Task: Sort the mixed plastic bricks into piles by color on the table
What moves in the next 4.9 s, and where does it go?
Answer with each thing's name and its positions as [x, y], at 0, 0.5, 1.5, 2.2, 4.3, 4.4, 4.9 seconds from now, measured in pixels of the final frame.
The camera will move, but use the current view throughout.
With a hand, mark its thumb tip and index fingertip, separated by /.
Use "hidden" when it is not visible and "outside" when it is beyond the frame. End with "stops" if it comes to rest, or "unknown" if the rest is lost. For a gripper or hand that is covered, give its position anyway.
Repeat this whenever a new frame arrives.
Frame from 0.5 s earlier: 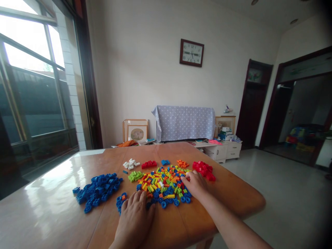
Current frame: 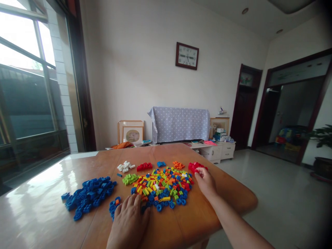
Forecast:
red plastic brick: [198, 172] [208, 173] hidden hidden hidden hidden hidden
red plastic brick: [188, 187] [188, 187] [188, 187] [187, 185] [209, 179] [209, 179] hidden
right hand: [197, 173]/[197, 170] [208, 175]/[207, 173] [203, 178]/[201, 176] [188, 187]/[187, 184] [213, 172]/[211, 169] [214, 172]/[213, 169] [178, 178]/[176, 175]

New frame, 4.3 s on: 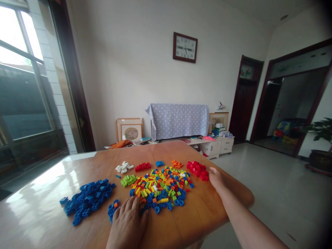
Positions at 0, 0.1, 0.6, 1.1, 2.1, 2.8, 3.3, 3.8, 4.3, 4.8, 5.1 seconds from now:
left hand: [145, 211]/[139, 199] [145, 211]/[139, 199] [145, 211]/[140, 199] [145, 213]/[141, 199] [144, 212]/[141, 196] [145, 213]/[141, 199] [145, 214]/[141, 199] [145, 214]/[141, 199] [145, 214]/[141, 198] [145, 215]/[141, 197] [141, 200]/[138, 189]
right hand: [211, 171]/[209, 168] [212, 171]/[211, 168] [176, 179]/[174, 176] [172, 186]/[166, 182] [165, 189]/[162, 182] [169, 188]/[165, 185] [172, 185]/[168, 183] [171, 187]/[168, 184] [170, 188]/[166, 186] [169, 188]/[165, 184] [169, 188]/[164, 183]

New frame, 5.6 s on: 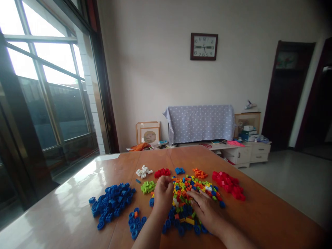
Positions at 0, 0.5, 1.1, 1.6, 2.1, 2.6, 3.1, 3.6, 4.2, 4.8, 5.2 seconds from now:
small orange brick: [173, 181] [182, 176] [193, 172] [201, 172] [201, 172] [199, 172] hidden hidden hidden hidden hidden
left hand: [172, 183]/[171, 183] [178, 187]/[177, 188] [176, 184]/[175, 183] [172, 181]/[172, 182] [169, 179]/[168, 180] [170, 180]/[169, 181] [170, 180]/[169, 181] [170, 180]/[169, 181] [175, 188]/[176, 183] [173, 197]/[177, 196] [174, 195]/[179, 190]
right hand: [193, 202]/[186, 192] [192, 198]/[186, 189] [193, 174]/[192, 174] [202, 173]/[202, 175] [204, 174]/[202, 174] [201, 175]/[200, 175] [204, 174]/[202, 173] [202, 171]/[200, 169] [191, 184]/[188, 184] [191, 190]/[189, 190] [190, 195]/[187, 192]

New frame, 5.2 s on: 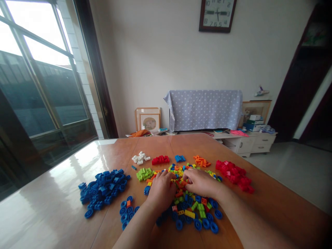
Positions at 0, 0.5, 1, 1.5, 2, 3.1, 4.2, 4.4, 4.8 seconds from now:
small orange brick: [183, 182] [180, 174] [178, 173] [205, 153] [203, 159] hidden hidden hidden hidden
small orange brick: hidden hidden hidden hidden hidden [175, 172] [203, 160] [201, 161] hidden
left hand: [172, 185]/[177, 180] [178, 178]/[179, 175] [178, 175]/[177, 174] [175, 173]/[173, 174] [174, 173]/[173, 174] [177, 176]/[175, 173] [174, 173]/[172, 172] stops
right hand: [190, 186]/[187, 182] [183, 178]/[181, 174] [180, 177]/[176, 172] [206, 153]/[205, 150] [205, 159]/[205, 157] [177, 179]/[177, 181] [206, 163]/[204, 160] [203, 164]/[201, 161] [201, 164]/[200, 162]

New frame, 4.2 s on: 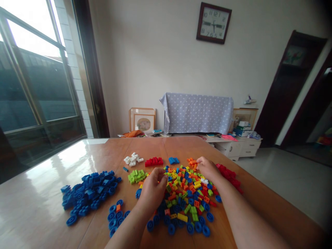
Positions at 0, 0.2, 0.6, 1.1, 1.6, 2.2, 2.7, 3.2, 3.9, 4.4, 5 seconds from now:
small orange brick: hidden hidden hidden hidden hidden hidden hidden hidden [176, 174] [174, 175] [198, 163]
left hand: [168, 176]/[166, 174] [167, 176]/[166, 174] [167, 176]/[166, 175] [166, 179]/[167, 178] [167, 185]/[168, 186] [168, 184]/[169, 185] [169, 183]/[169, 185] [168, 183]/[169, 183] [170, 185]/[171, 180] [171, 184]/[173, 181] [168, 180]/[167, 179]
right hand: [200, 165]/[197, 163] [197, 166]/[194, 164] [195, 166]/[193, 165] [184, 178]/[176, 175] [186, 177]/[184, 177] [185, 177]/[184, 178] [185, 179]/[183, 178] [183, 177]/[180, 174] [177, 179]/[175, 175] [175, 177]/[175, 175] [198, 164]/[198, 162]

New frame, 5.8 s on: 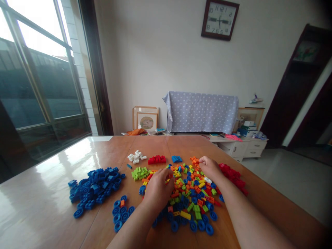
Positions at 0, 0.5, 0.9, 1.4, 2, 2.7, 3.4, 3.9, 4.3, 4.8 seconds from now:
left hand: [172, 178]/[174, 177] [172, 179]/[174, 178] [173, 181]/[173, 180] [175, 179]/[172, 169] [173, 177]/[171, 171] [161, 171]/[163, 169] [170, 191]/[175, 185] [163, 181]/[168, 180] [170, 191]/[173, 188] [170, 181]/[171, 179]
right hand: [201, 165]/[199, 163] [198, 164]/[197, 161] [182, 172]/[182, 173] [191, 165]/[191, 165] [205, 164]/[202, 163] [194, 167]/[191, 167] [188, 183]/[186, 184] [184, 185]/[183, 184] [184, 185]/[184, 185] [181, 182]/[178, 177]

